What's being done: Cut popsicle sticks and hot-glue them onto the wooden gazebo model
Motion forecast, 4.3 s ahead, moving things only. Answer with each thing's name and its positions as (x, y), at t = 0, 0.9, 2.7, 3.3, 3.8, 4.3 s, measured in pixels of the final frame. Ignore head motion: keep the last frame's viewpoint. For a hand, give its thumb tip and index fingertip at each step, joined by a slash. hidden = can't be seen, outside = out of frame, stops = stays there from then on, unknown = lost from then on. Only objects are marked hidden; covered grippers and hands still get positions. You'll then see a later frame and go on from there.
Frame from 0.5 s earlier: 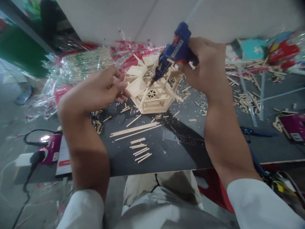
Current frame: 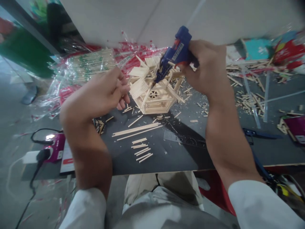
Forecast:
blue hot glue gun: (175, 53) (211, 48) (210, 99) stops
left hand: (131, 91)/(128, 90) (160, 112)/(154, 117) (157, 97)/(154, 109) stops
right hand: (182, 67)/(177, 58) (203, 66)/(204, 56) unknown

